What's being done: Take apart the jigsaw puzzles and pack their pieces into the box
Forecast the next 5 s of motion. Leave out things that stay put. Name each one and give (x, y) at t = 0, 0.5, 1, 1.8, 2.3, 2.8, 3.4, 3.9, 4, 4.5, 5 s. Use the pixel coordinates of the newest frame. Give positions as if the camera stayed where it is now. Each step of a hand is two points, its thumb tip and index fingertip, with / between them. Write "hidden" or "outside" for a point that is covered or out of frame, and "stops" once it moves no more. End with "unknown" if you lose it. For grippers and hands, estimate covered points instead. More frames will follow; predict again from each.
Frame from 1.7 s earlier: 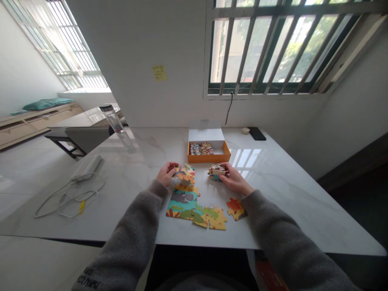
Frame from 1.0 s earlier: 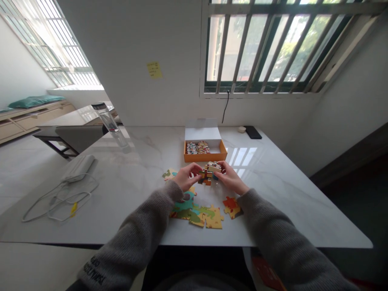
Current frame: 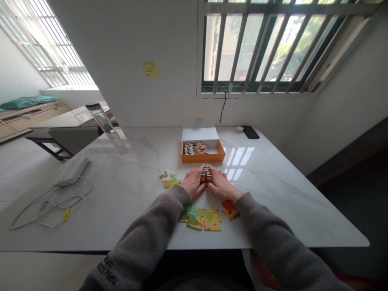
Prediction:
lime green puzzle piece: (172, 184) (172, 184) (175, 183) (189, 176) hidden hidden hidden hidden hidden hidden hidden
cream and green puzzle piece: (167, 175) (167, 175) (167, 175) (167, 175) (167, 175) (167, 175) (167, 173) (173, 174) (175, 174) (200, 184) hidden
left hand: (206, 184)/(206, 165) (175, 183)/(173, 175) (177, 188)/(176, 177) (187, 176)/(187, 175) (198, 183)/(195, 183) (200, 187)/(200, 174) (171, 173)/(166, 164) (172, 180)/(170, 171) (172, 177)/(173, 169) (197, 182)/(197, 180) (200, 183)/(199, 181)

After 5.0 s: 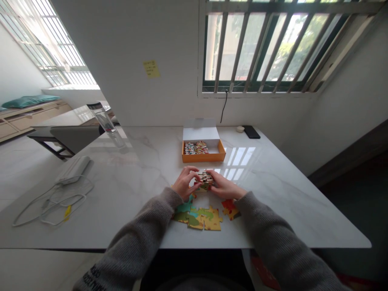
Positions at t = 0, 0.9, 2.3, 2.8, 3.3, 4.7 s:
stack of puzzle pieces: (205, 178) (212, 173) (201, 179) (215, 169) (213, 171) (206, 174)
grey elephant puzzle piece: (185, 197) (185, 197) (181, 180) (204, 167) (206, 175) hidden
left hand: (200, 183)/(199, 181) (173, 198)/(174, 187) (181, 176)/(180, 175) (207, 170)/(199, 166) (203, 177)/(202, 176) (204, 183)/(205, 164)
right hand: (209, 188)/(203, 173) (213, 179)/(212, 167) (201, 186)/(201, 174) (214, 174)/(215, 163) (213, 177)/(213, 166) (211, 182)/(207, 165)

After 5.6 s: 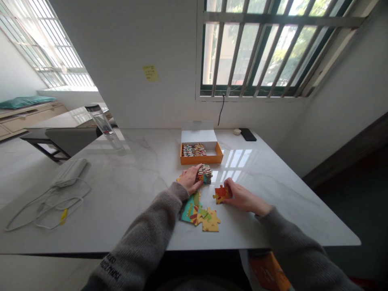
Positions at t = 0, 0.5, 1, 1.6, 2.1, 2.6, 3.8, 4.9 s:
stack of puzzle pieces: (204, 174) (205, 173) (207, 174) (214, 172) (215, 172) (215, 172) (206, 175) (211, 176)
red and orange puzzle piece: (221, 194) (206, 180) (205, 179) hidden hidden hidden hidden hidden
yellow and grey puzzle piece: (180, 178) (180, 178) (180, 178) (180, 178) (180, 178) (180, 178) (180, 178) (195, 179)
teal and green puzzle piece: (193, 200) (193, 200) (193, 200) (194, 199) (194, 194) (198, 177) (203, 181) (208, 182)
left hand: (201, 181)/(202, 164) (202, 185)/(204, 165) (199, 183)/(201, 162) (195, 203)/(197, 193) (195, 203)/(196, 190) (201, 181)/(196, 177) (204, 184)/(204, 166) (195, 177)/(191, 177)
right hand: (223, 201)/(225, 191) (210, 181)/(210, 177) (208, 181)/(209, 163) (213, 177)/(215, 165) (213, 177)/(215, 164) (212, 178)/(214, 165) (208, 184)/(206, 167) (212, 181)/(212, 166)

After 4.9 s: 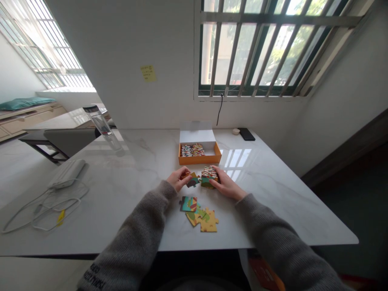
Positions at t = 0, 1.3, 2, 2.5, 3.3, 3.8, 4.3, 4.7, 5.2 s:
stack of puzzle pieces: (210, 175) (207, 177) (193, 172) stops
yellow puzzle piece: (209, 221) (209, 221) (208, 220) (213, 189) (195, 177) (192, 178) hidden hidden hidden
yellow and grey puzzle piece: (193, 179) (208, 182) hidden hidden hidden hidden hidden hidden hidden
teal puzzle piece with red leaves: (189, 204) (189, 204) (189, 204) (189, 204) (188, 201) (193, 188) (195, 177) (193, 176) hidden
green and yellow puzzle pieces: (195, 217) (195, 217) (195, 217) (195, 217) (195, 217) (195, 217) (195, 217) (198, 203) (196, 183)
left hand: (193, 177)/(189, 177) (204, 185)/(199, 177) (195, 180)/(189, 166) (194, 181)/(191, 166) (194, 181)/(190, 165) (190, 172)/(188, 163) (193, 183)/(189, 165) stops
right hand: (211, 180)/(210, 166) (214, 181)/(206, 168) (210, 226)/(211, 209) (217, 192)/(216, 185) (192, 198)/(192, 190) (198, 189)/(196, 185) (203, 177)/(202, 172) (197, 214)/(200, 197) (202, 190)/(197, 180)

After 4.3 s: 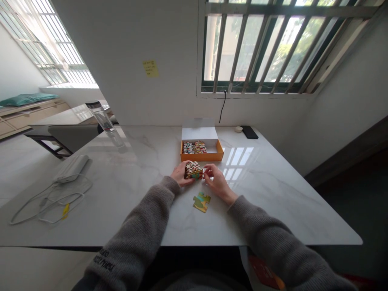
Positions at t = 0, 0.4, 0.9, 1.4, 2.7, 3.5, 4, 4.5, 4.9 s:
stack of puzzle pieces: (193, 170) (192, 169) (193, 169) (194, 171) (200, 174) (212, 143) (211, 148) stops
green and yellow puzzle pieces: (202, 202) (201, 201) (199, 181) (195, 177) (198, 182) hidden hidden hidden hidden
left hand: (194, 180)/(191, 162) (193, 177)/(189, 159) (193, 180)/(191, 161) (195, 182)/(194, 162) (199, 187)/(198, 162) (196, 178)/(197, 160) (197, 181)/(200, 165) (198, 182)/(201, 168) (182, 163)/(181, 153)
right hand: (205, 175)/(203, 170) (199, 211)/(201, 195) (203, 188)/(199, 177) (202, 180)/(196, 172) (202, 183)/(198, 163) (214, 148)/(208, 137) (212, 151)/(208, 142) unknown

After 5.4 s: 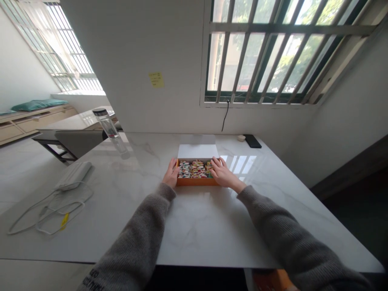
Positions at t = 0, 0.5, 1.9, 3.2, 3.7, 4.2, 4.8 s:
orange puzzle box: (197, 171) (198, 172) (199, 174) (202, 185) (203, 185) (199, 184) (198, 185)
left hand: (178, 167)/(174, 157) (176, 169)/(175, 158) (182, 187)/(181, 170) (193, 183)/(192, 175) (194, 186)/(195, 173) (191, 183)/(190, 173) (175, 178)/(175, 178)
right hand: (211, 171)/(206, 166) (220, 158)/(216, 152) (215, 189)/(215, 170) (220, 187)/(218, 180) (216, 184)/(220, 173) (214, 189)/(217, 173) (215, 188)/(216, 171)

